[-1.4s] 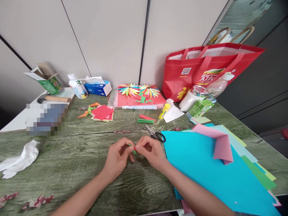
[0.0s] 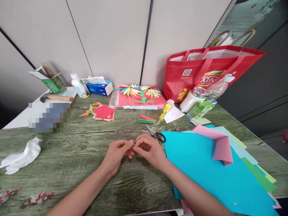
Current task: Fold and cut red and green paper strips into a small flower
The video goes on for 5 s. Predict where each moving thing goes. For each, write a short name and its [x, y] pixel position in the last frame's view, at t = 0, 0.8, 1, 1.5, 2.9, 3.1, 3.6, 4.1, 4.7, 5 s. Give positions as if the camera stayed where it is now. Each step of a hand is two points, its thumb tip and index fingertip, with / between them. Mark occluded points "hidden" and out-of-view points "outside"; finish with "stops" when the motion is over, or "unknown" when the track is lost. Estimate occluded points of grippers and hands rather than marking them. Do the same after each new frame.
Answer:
left hand: [135, 141]/[134, 150] [135, 142]/[135, 148] [135, 142]/[135, 147] [136, 147]/[135, 144] [139, 148]/[137, 141] stops
right hand: [135, 148]/[136, 149] [136, 145]/[139, 144] [136, 145]/[139, 144] [136, 146]/[138, 144] [138, 146]/[141, 144] [138, 146]/[141, 144] [138, 146]/[141, 144] [138, 145]/[141, 144] [138, 145]/[139, 143] [139, 146]/[138, 144]

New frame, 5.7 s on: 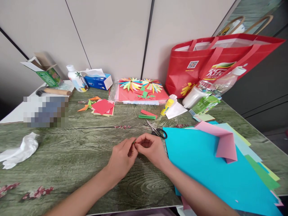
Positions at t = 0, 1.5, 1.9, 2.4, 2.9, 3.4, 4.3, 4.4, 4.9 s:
small red and green folded paper flower: [135, 143] [136, 144] [137, 147] [136, 145] [135, 143] [137, 146] [122, 130] [123, 130] [124, 133]
black-handled scissors: [157, 131] [157, 131] [157, 131] [157, 131] [157, 131] [157, 131] [150, 131] [144, 137] [141, 148]
left hand: [133, 146]/[138, 140] [137, 149]/[141, 141] [137, 150]/[143, 142] [137, 148]/[143, 141] [138, 147]/[139, 138] [141, 150]/[141, 143] [128, 133]/[126, 126] [129, 135]/[127, 126] [128, 137]/[130, 128]
right hand: [136, 146]/[136, 144] [137, 146]/[140, 143] [139, 149]/[145, 145] [137, 147]/[142, 144] [139, 144]/[138, 144] [140, 147]/[139, 148] [153, 135]/[148, 123] [145, 142]/[140, 126] [140, 151]/[129, 143]

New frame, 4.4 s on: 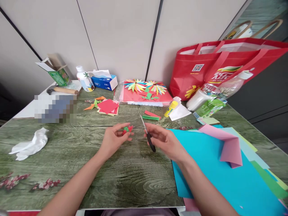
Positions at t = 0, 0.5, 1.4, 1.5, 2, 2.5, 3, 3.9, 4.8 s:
small red and green folded paper flower: [128, 129] [129, 132] [132, 135] [133, 136] [135, 139] [136, 139] [135, 138] [139, 141] [138, 141]
black-handled scissors: [148, 136] [146, 146] [147, 147] [147, 148] [149, 148] [153, 147] [155, 135] [150, 131] [150, 131]
left hand: [133, 133]/[132, 125] [133, 135]/[134, 127] [135, 139]/[138, 131] [137, 140]/[139, 134] [139, 143]/[140, 136] [138, 144]/[140, 138] [137, 141]/[139, 136] [143, 145]/[141, 139] [140, 147]/[141, 141]
right hand: [149, 141]/[145, 126] [145, 149]/[134, 142] [143, 154]/[133, 144] [142, 156]/[136, 148] [146, 155]/[141, 148] [149, 152]/[144, 146] [159, 140]/[152, 131] [141, 140]/[143, 141] [141, 140]/[143, 139]

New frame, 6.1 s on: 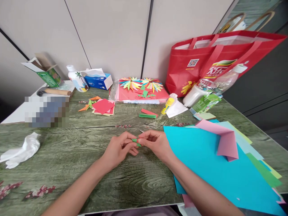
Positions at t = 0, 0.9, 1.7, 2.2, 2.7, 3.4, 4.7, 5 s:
small red and green folded paper flower: [136, 142] [134, 140] [135, 136] [134, 136] [131, 136] [131, 137] [134, 137] [134, 138]
left hand: [138, 144]/[136, 142] [137, 139]/[135, 140] [136, 140]/[136, 138] [136, 139]/[135, 139] [134, 138]/[132, 139] [131, 133]/[129, 138] [133, 135]/[132, 141] [134, 136]/[131, 141]
right hand: [138, 141]/[139, 139] [136, 138]/[135, 138] [137, 133]/[138, 135] [137, 134]/[138, 137] [131, 136]/[135, 138] [134, 140]/[134, 134] [136, 136]/[135, 135] [135, 137]/[134, 137]

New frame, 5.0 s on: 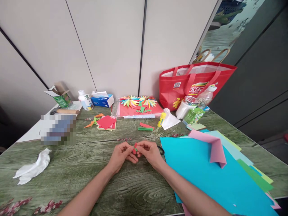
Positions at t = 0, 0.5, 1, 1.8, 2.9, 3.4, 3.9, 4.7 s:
small red and green folded paper flower: [135, 149] [133, 149] [134, 151] [135, 149] [131, 143] [131, 143] [132, 144] [132, 149]
left hand: [136, 147]/[133, 151] [134, 144]/[132, 151] [134, 146]/[132, 152] [136, 151]/[132, 153] [131, 144]/[129, 143] [131, 146]/[128, 144] [131, 146]/[129, 144] [133, 148]/[132, 147]

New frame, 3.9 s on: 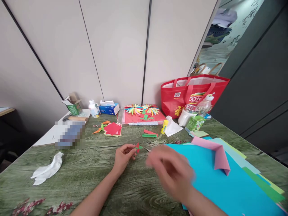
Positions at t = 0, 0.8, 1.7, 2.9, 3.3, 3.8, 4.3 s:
small red and green folded paper flower: [138, 148] [138, 153] [139, 155] [138, 154] [137, 153] [138, 154] [137, 151]
left hand: [137, 150]/[136, 148] [139, 151]/[138, 151] [140, 153]/[138, 154] stops
right hand: [155, 162]/[148, 161] [140, 152]/[140, 147] [141, 156]/[140, 151] [138, 154]/[140, 154] [139, 152]/[138, 151] [139, 152]/[139, 153] [139, 153]/[141, 147]

